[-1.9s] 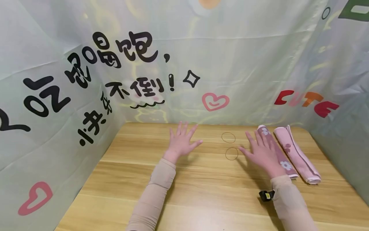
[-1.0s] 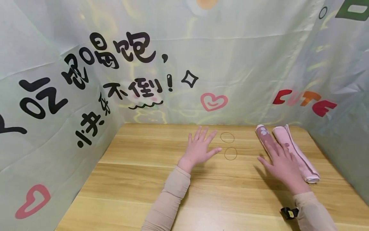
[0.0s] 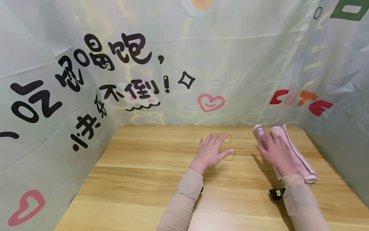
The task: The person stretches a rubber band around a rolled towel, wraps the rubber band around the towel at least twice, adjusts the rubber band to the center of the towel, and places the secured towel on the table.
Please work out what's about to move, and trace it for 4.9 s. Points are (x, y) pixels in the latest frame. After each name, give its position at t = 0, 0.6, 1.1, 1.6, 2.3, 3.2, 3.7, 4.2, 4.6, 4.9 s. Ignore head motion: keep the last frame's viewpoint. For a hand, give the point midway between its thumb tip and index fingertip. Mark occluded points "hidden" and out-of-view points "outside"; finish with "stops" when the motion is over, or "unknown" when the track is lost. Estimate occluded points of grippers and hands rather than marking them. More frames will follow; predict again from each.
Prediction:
mauve rolled towel with white flowers: (274, 151) (274, 151) (273, 151) (273, 151) (273, 149) (273, 148) (271, 148) (268, 148) stops
left hand: (234, 143) (237, 140) (237, 136) (236, 139) (231, 137) (233, 148) (232, 151) (230, 150) (233, 147) (233, 145)

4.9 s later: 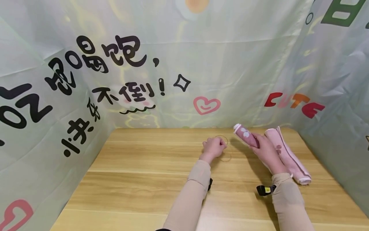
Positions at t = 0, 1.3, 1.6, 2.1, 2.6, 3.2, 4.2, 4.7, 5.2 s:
mauve rolled towel with white flowers: (263, 150) (251, 149) (248, 150) (243, 150) (240, 151) (231, 151) (228, 151) (232, 152) (236, 151)
thin brown rubber band: (224, 153) (205, 142) (200, 138) (192, 135) (198, 136) (205, 136) (212, 142) (215, 139) (219, 139)
left hand: (229, 147) (209, 134) (204, 132) (195, 132) (205, 133) (213, 138) (218, 140) (220, 147) (221, 149)
right hand: (255, 140) (244, 141) (241, 142) (237, 142) (232, 143) (225, 147) (225, 143) (230, 139) (237, 137)

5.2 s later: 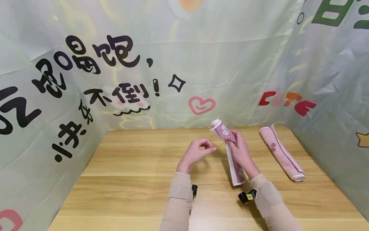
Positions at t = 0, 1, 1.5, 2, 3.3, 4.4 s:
thin brown rubber band: (214, 139) (209, 135) (217, 138) (215, 138) (207, 138) (216, 147)
left hand: (217, 149) (207, 135) (219, 143) (220, 145) (207, 133) (219, 143)
right hand: (233, 136) (234, 135) (233, 135) (231, 136) (228, 139) (226, 147)

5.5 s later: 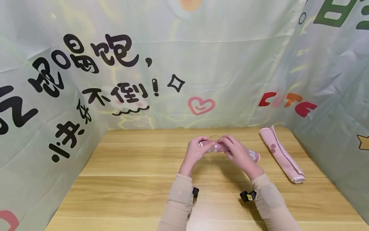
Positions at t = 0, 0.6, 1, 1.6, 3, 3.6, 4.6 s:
mauve rolled towel with white flowers: (228, 149) (226, 148) (222, 151) (217, 154) (216, 156) (214, 156) (213, 154)
thin brown rubber band: (215, 147) (213, 146) (208, 149) (204, 151) (204, 153) (205, 152) (201, 149)
left hand: (217, 143) (212, 147) (205, 151) (201, 149) (201, 149) (198, 147) (199, 146)
right hand: (224, 146) (222, 146) (218, 149) (211, 154) (210, 153) (210, 151) (204, 151)

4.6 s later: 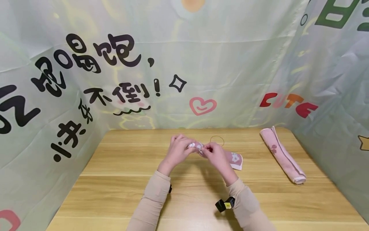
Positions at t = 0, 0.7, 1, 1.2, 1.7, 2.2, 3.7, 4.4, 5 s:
right hand: (206, 151) (209, 153) (210, 153) (211, 154) (210, 153) (209, 150) (207, 156) (213, 155) (213, 154)

